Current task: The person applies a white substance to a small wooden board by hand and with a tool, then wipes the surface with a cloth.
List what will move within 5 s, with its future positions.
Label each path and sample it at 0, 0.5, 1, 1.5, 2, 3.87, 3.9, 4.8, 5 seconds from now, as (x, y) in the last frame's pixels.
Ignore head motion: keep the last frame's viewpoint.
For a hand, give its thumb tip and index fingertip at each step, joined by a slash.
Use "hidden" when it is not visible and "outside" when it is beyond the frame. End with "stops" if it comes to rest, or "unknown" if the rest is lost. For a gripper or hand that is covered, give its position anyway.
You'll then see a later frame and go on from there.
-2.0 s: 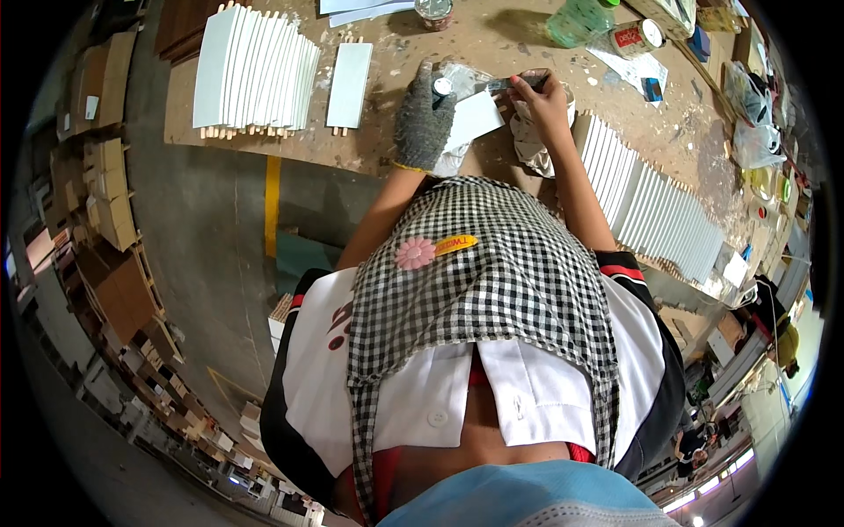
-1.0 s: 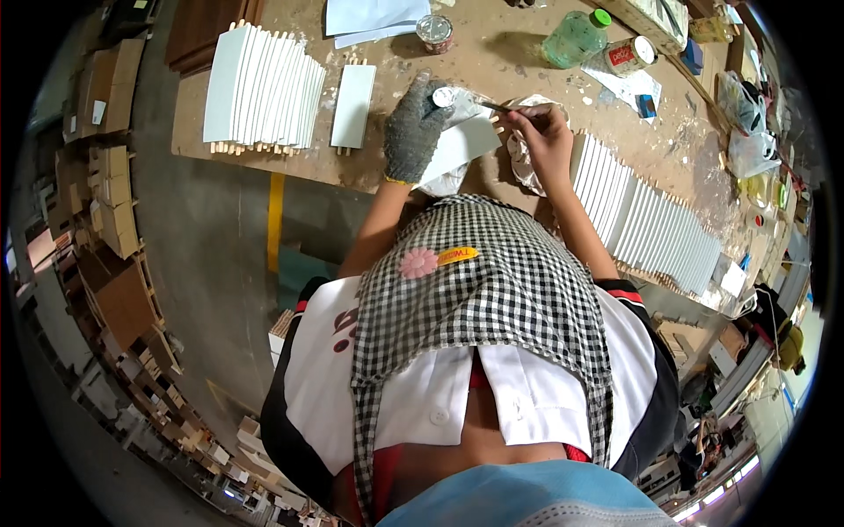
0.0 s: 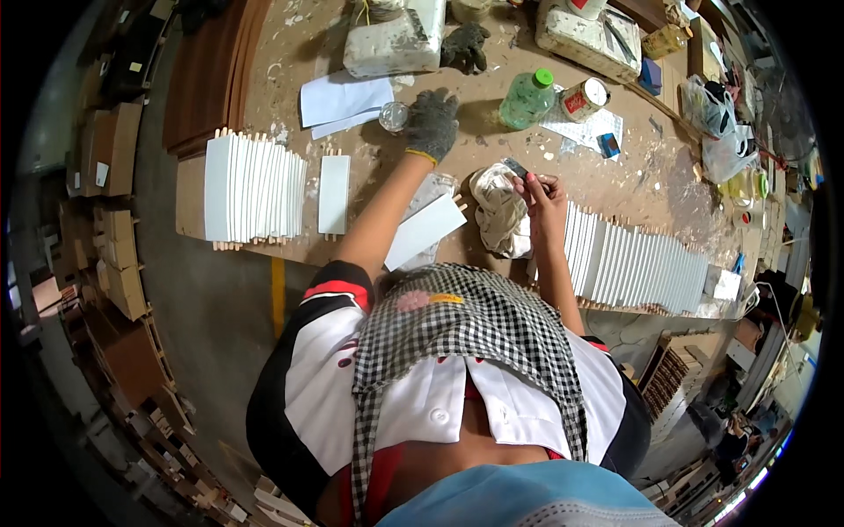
small foil-topped cup: (393, 117) (450, 101) (466, 99) stops
flat metal scraper blade: (518, 169) (518, 164) (469, 102) (487, 98) stops
crumpled white cloth: (500, 211) (500, 211) (500, 211) (505, 209) (496, 197) (523, 219) stops
small blue applicator block: (608, 145) (608, 145) (608, 145) (608, 145) (608, 145) (624, 142) (624, 143) (581, 207) (556, 255)
small white board with dowels: (425, 231) (425, 231) (425, 231) (429, 230) (425, 230) (459, 212) (458, 212) (396, 235) (396, 235)
left hand: (453, 115)/(451, 99) (452, 108)/(452, 82) (410, 158)/(387, 127) (424, 247)/(405, 215) (425, 246)/(404, 211) (424, 225)/(408, 209) (424, 225)/(409, 210) (442, 239)/(407, 212) (529, 273)/(529, 232)
right hand: (533, 177)/(536, 178) (535, 175)/(535, 172) (482, 102)/(481, 106) (499, 196)/(496, 179) (499, 160)/(503, 143) (609, 138)/(617, 130) (618, 141)/(630, 128) (568, 215)/(560, 193) (556, 268)/(550, 236)

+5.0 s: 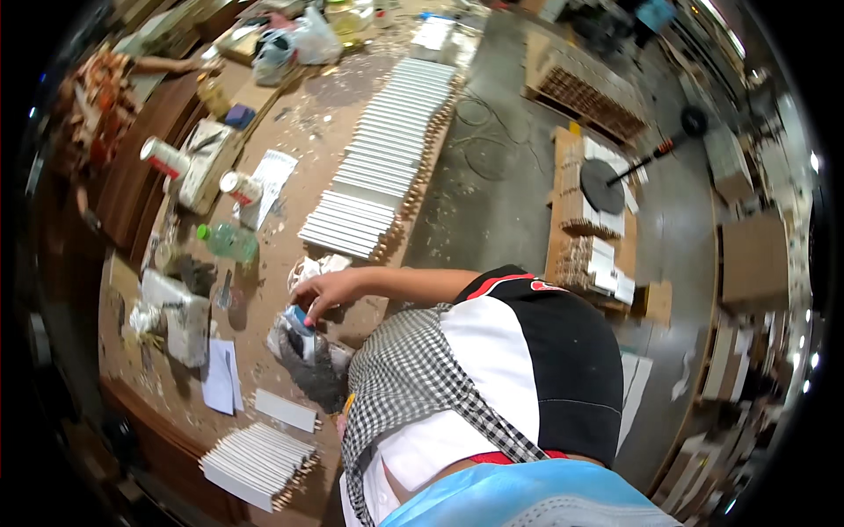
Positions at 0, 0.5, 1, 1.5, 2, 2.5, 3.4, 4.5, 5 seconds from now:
red and white paper cup: (241, 187) (241, 187) (248, 205) (243, 174) (298, 154) (298, 154) (298, 154) (291, 146) (230, 217)
small blue applicator block: (299, 320) (312, 305) (280, 353) (252, 364) (249, 312) (241, 276) (228, 250) (272, 337) (278, 347)
thin small spatula: hidden hidden hidden (225, 244) (236, 222) (237, 219) (264, 201) (247, 214) hidden
left hand: (314, 341)/(285, 332) (325, 314)/(308, 312) (301, 360)/(279, 356) (276, 361)/(262, 353) (279, 304)/(261, 299) (268, 264)/(253, 264) (256, 236)/(242, 240) (294, 331)/(281, 332) (300, 340)/(287, 339)
right hand: (307, 326)/(292, 313) (301, 247)/(293, 246) (229, 216)/(218, 180) (234, 175)/(223, 146) (241, 216)/(249, 204) (241, 214)/(248, 210) (271, 191)/(275, 196) (286, 154)/(271, 125) (220, 227)/(199, 197)

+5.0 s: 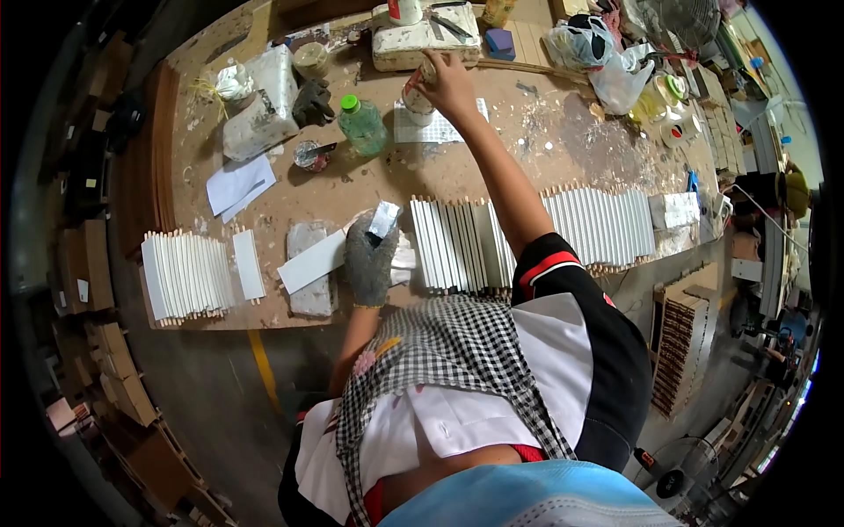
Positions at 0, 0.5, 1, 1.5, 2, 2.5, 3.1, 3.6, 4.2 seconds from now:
small blue applicator block: (382, 221) (385, 204) (465, 123) (418, 142) (265, 267) (263, 273) (261, 275) (260, 276) (260, 269)
left hand: (393, 231)/(379, 218) (397, 212)/(382, 199) (375, 261)/(360, 247) (297, 282)/(293, 280) (311, 258)/(309, 254) stops
right hand: (413, 86)/(426, 50) (402, 206)/(388, 202) (468, 125)/(470, 109) (440, 128)/(429, 129) (298, 241)/(282, 234) stops

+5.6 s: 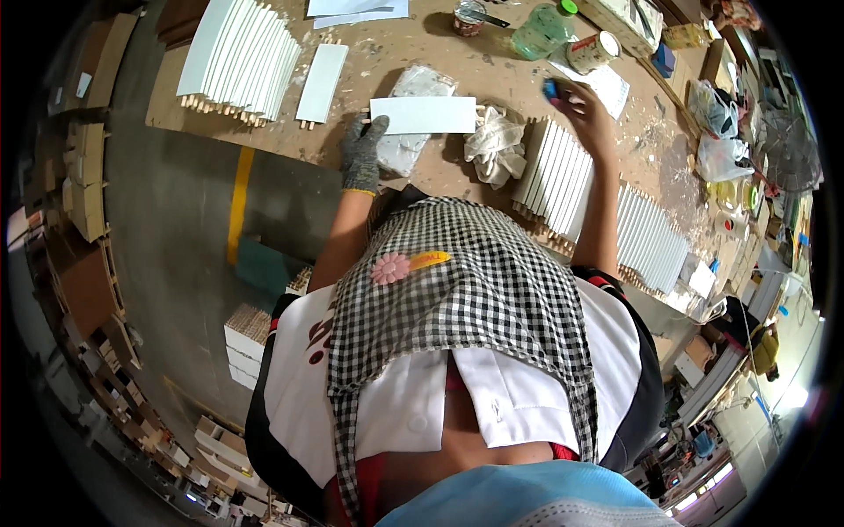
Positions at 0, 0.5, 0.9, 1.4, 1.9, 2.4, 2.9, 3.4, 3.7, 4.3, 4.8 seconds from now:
crumpled white cloth: (497, 145) (497, 145) (497, 145) (497, 145) (493, 141) (437, 98) (427, 99) (578, 107) (568, 151) (531, 118) (528, 257)
small blue applicator block: (553, 90) (480, 88) (470, 90) (603, 96) (628, 102) stops
small white board with dowels: (423, 115) (422, 115) (425, 115) (426, 115) (418, 114) (414, 111) (413, 113) (455, 104) (434, 108) (405, 63) (344, 71)
left hand: (385, 120)/(381, 117) (385, 122)/(380, 116) (387, 121)/(383, 116) (389, 119)/(388, 120) (379, 120)/(378, 118) (389, 115)/(388, 114) (403, 122)/(398, 113) (441, 133)/(429, 84) (423, 101)/(448, 110) (379, 100)/(385, 88) (481, 113)/(464, 77)
right hand: (553, 100)/(555, 80) (495, 92)/(476, 76) (482, 95)/(464, 81) (596, 96)/(604, 92) (496, 135)/(504, 116) (442, 109)/(437, 82) (401, 99)/(395, 81) (593, 101)/(603, 87) (587, 149)/(599, 134) (535, 98)/(533, 84) (523, 243)/(527, 235)

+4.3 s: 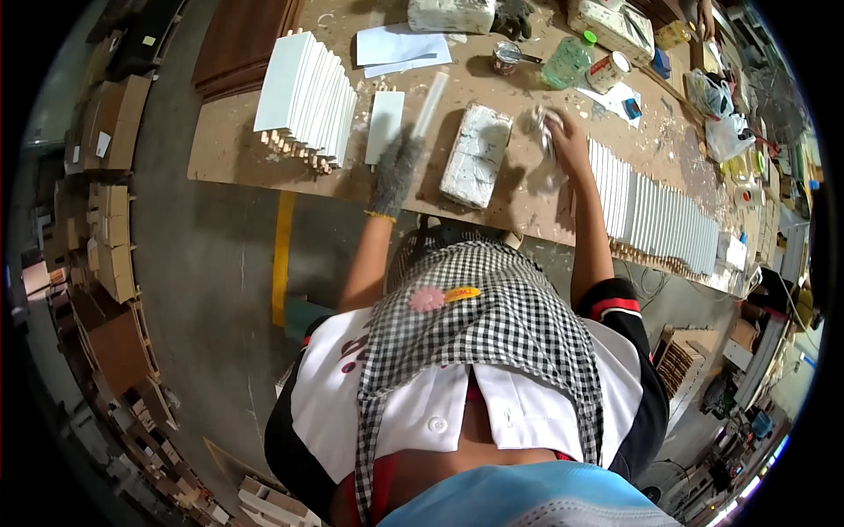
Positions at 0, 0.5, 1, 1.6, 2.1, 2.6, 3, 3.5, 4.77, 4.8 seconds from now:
crumpled white cloth: (546, 138) (562, 266) (574, 251) (534, 158) (509, 106) (454, 122) (535, 176) (554, 268) (456, 127) (464, 113)
small white board with dowels: (427, 108) (371, 121) (371, 121) (371, 121) (371, 121) (371, 121) hidden hidden hidden hidden
small white board with dowels: hidden (584, 178) (565, 175) (448, 141) (453, 132) (446, 157) (370, 120) stops
small white board with dowels: hidden hidden hidden hidden hidden hidden hidden (577, 174) (441, 162) (446, 154)
left hand: (413, 143)/(414, 132) (501, 143)/(481, 112) (552, 193)/(537, 169) (425, 165)/(412, 154) (441, 163)/(423, 149) (456, 182)/(416, 143) (383, 147)/(340, 135) (581, 206)/(559, 171) (445, 182)/(420, 152) (447, 182)/(419, 151)
right hand: (545, 121)/(541, 108) (560, 254)/(562, 246) (566, 245)/(580, 208) (534, 149)/(539, 133) (510, 79)/(514, 76) (459, 142)/(452, 127) (550, 144)/(536, 147) (555, 250)/(551, 251) (460, 148)/(452, 135) (469, 135)/(462, 123)

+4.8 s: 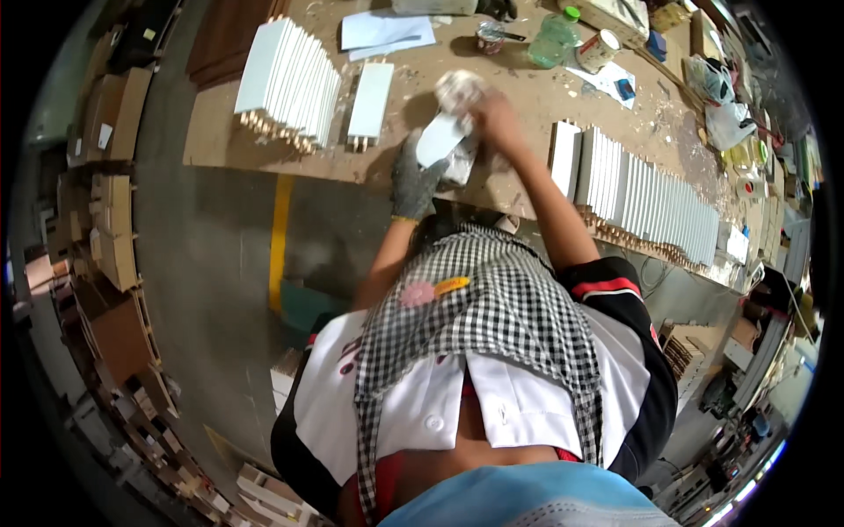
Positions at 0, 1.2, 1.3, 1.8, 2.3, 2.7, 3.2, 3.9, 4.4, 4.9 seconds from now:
crumpled white cloth: (462, 95) (437, 144) (454, 110) (563, 169) (636, 225) (619, 221) (568, 165) (465, 83) (588, 109) (649, 266)
small white board with dowels: (443, 134) (463, 120) (442, 140) (367, 96) (369, 98) (369, 98) (369, 98) (369, 98) hidden hidden
small white board with dowels: (564, 159) (564, 159) (564, 159) (564, 159) (563, 155) (557, 145) (453, 121) (437, 128) (381, 103) (396, 97)
left hand: (444, 162)/(417, 132) (447, 157)/(422, 131) (449, 164)/(407, 129) (380, 127)/(331, 113) (562, 197)/(559, 155) (549, 182)/(551, 147) (434, 132)/(451, 125) (423, 147)/(428, 155) (358, 122)/(365, 125) (505, 129)/(488, 99)
right hand: (466, 116)/(460, 105) (432, 174)/(422, 155) (462, 137)/(448, 117) (585, 147)/(574, 136) (671, 225)/(662, 197) (652, 218)/(639, 203) (594, 153)/(579, 147) (473, 98)/(477, 99) (637, 104)/(626, 87) (690, 260)/(685, 242)

